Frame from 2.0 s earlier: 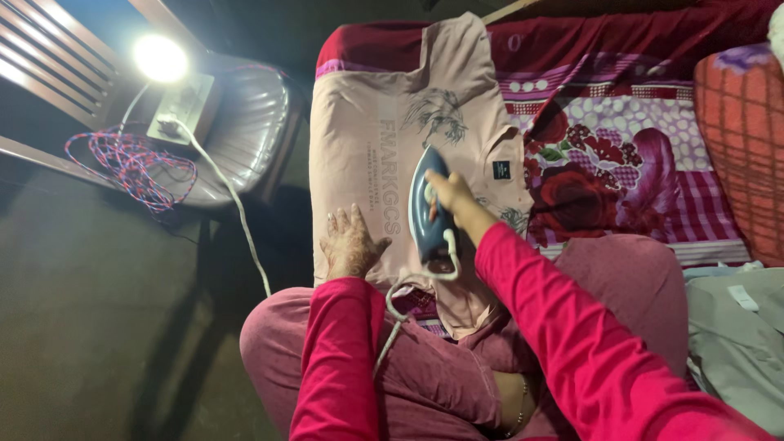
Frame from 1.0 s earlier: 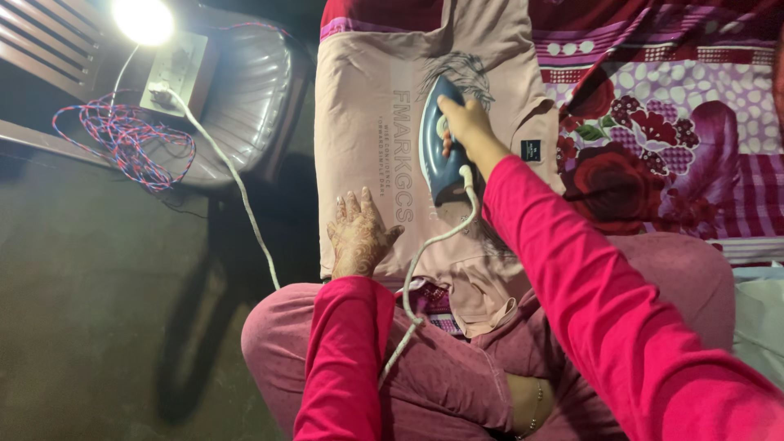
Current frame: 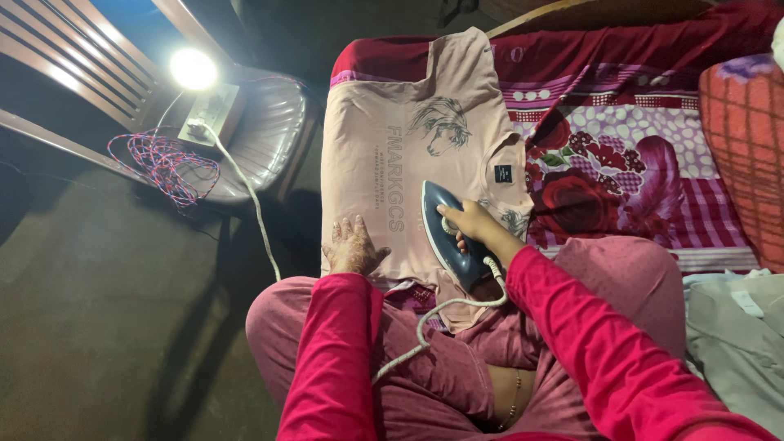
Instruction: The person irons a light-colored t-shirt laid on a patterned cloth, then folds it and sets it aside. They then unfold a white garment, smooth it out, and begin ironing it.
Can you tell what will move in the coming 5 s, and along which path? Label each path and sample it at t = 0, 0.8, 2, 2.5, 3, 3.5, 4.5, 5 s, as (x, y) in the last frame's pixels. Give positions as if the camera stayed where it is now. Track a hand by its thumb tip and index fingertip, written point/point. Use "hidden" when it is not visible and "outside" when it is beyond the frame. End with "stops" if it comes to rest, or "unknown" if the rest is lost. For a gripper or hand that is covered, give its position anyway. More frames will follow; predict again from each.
blue and white electric iron: (451, 235) (434, 180) (449, 235) (442, 195) (448, 182) (458, 242) (450, 197) (446, 175)
right hand: (441, 208)/(451, 218) (434, 155)/(447, 172) (450, 209)/(464, 222) (448, 165)/(457, 181) (442, 153)/(458, 166) (448, 216)/(462, 220) (449, 166)/(457, 186) (444, 145)/(455, 162)

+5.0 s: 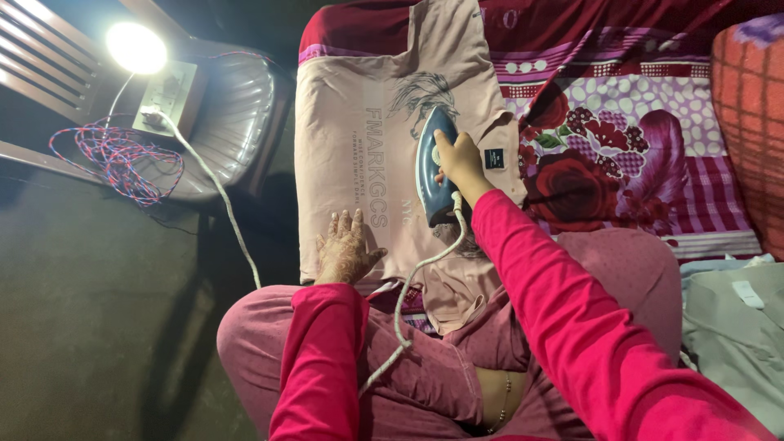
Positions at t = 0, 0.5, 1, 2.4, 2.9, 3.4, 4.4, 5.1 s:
blue and white electric iron: (437, 165) (447, 205) (534, 160) (613, 187) stops
light pink printed t-shirt: (404, 165) (404, 165) (404, 165) (404, 165) (405, 159) (399, 144) (404, 138) (416, 134)
left hand: (384, 253)/(357, 210) (381, 255)/(351, 213) (378, 255)/(349, 212) (373, 255)/(349, 213) (378, 257)/(354, 214) (392, 269)/(365, 230) (364, 222)/(358, 205) (333, 227)/(330, 211)
right hand: (436, 130)/(448, 147) (444, 176)/(458, 177) (521, 204)/(541, 172) (531, 210)/(568, 192) (478, 234)/(493, 226) (487, 152)/(483, 144) (514, 139)/(507, 135) (539, 153)/(544, 150)

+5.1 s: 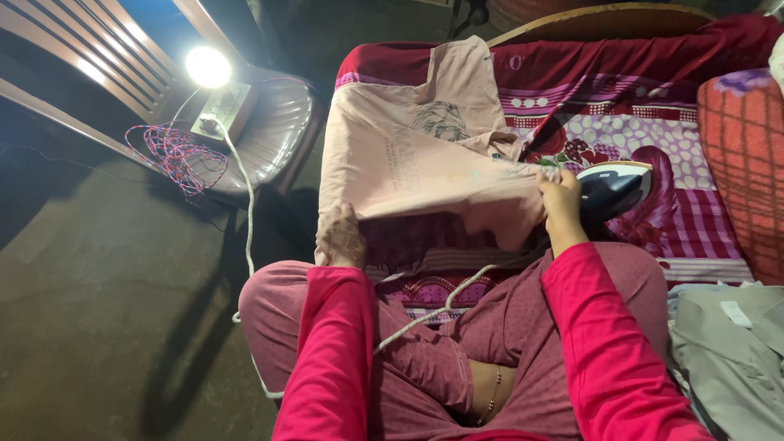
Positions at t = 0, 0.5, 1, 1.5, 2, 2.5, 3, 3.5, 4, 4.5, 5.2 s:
light pink printed t-shirt: (429, 153) (453, 140) (504, 111) (438, 152) (428, 165) (430, 178) (430, 184) (428, 183) (433, 145) (437, 145) (433, 139)
left hand: (350, 229)/(349, 215) (326, 226)/(321, 219) (237, 176)/(223, 161) (266, 59)/(260, 44) (305, 94)/(307, 70) (295, 133)/(301, 122) (307, 163)/(309, 151) (313, 130)/(309, 129) (349, 118)/(329, 90) (403, 196)/(396, 201) (299, 168)/(315, 169)
right hand: (537, 176)/(542, 173) (614, 97)/(617, 108) (754, 26)/(767, 23) (669, 40)/(670, 33) (552, 65)/(569, 31) (545, 106)/(535, 98) (522, 116)/(522, 111) (538, 108)/(536, 102) (522, 88)/(525, 73) (470, 198)/(467, 187) (511, 174)/(508, 160)

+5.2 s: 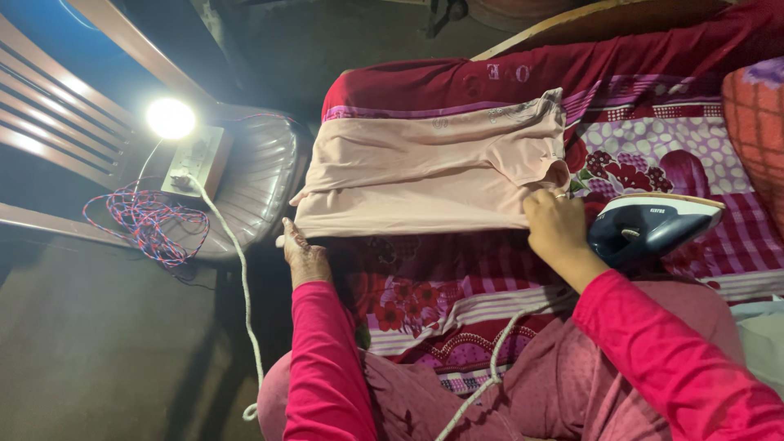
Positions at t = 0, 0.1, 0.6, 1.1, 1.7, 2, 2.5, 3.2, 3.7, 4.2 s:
light pink printed t-shirt: (435, 172) (434, 176) (437, 212) (434, 182) (443, 182) (443, 183) (458, 177) (471, 174) (427, 218) (428, 222)
left hand: (285, 219)/(303, 214) (285, 222)/(300, 217) (277, 271)/(278, 280) (270, 226)/(270, 224) (326, 227)/(302, 252) (296, 224)/(280, 244) (368, 176)/(354, 155) (398, 210)/(376, 207) (330, 244)/(312, 231) (385, 271)/(356, 253)
right hand: (536, 217)/(531, 202) (547, 213)/(543, 204) (565, 272)/(548, 267) (546, 134)/(540, 125) (506, 229)/(520, 221) (541, 215)/(553, 211) (501, 202)/(510, 196) (504, 217)/(503, 202) (478, 255)/(477, 247) (528, 191)/(530, 177)

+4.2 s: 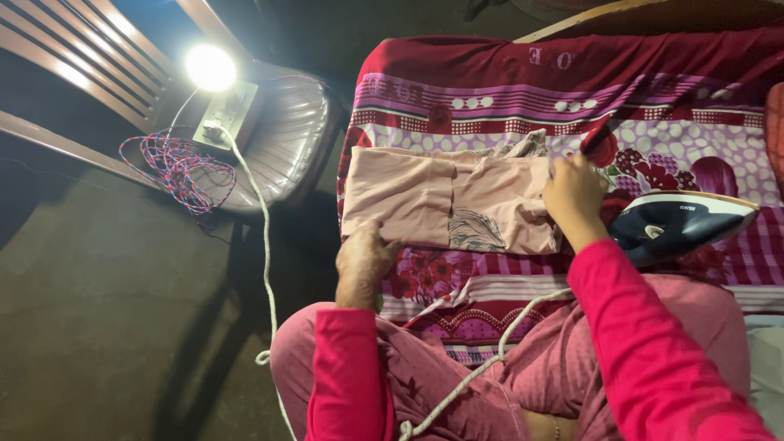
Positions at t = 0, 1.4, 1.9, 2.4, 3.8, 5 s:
light pink printed t-shirt: (451, 198) (447, 197) (443, 195) (449, 197) (530, 202) (620, 284)
left hand: (405, 240)/(378, 221) (413, 244)/(411, 236) (412, 249)/(409, 241) (366, 205)/(350, 203) (426, 234)/(423, 200) (499, 258)/(506, 233)
right hand: (553, 178)/(556, 165) (530, 175)/(524, 172) (468, 207)/(463, 198) (417, 238)/(420, 220) (511, 186)/(514, 185) (641, 220)/(631, 179)

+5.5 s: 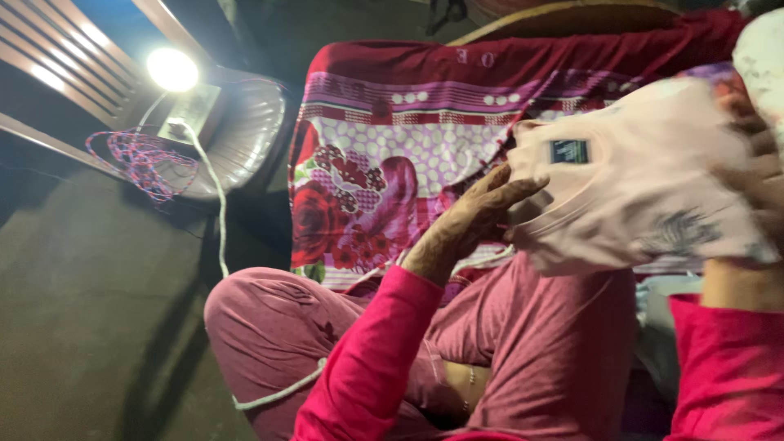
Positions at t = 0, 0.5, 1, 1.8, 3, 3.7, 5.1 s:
light pink printed t-shirt: (637, 181) (744, 187) (704, 312) (715, 326) stops
left hand: (523, 186)/(540, 175) (479, 161)/(467, 141) (431, 161)/(426, 144) (431, 175)/(422, 159) (516, 200)/(487, 148) (510, 207)/(480, 153) (543, 218)/(517, 159)
right hand: (662, 182)/(698, 116) (753, 321)/outside (730, 327)/outside (668, 296)/(720, 288) (756, 238)/outside (678, 219)/(715, 186) (676, 311)/(692, 265)

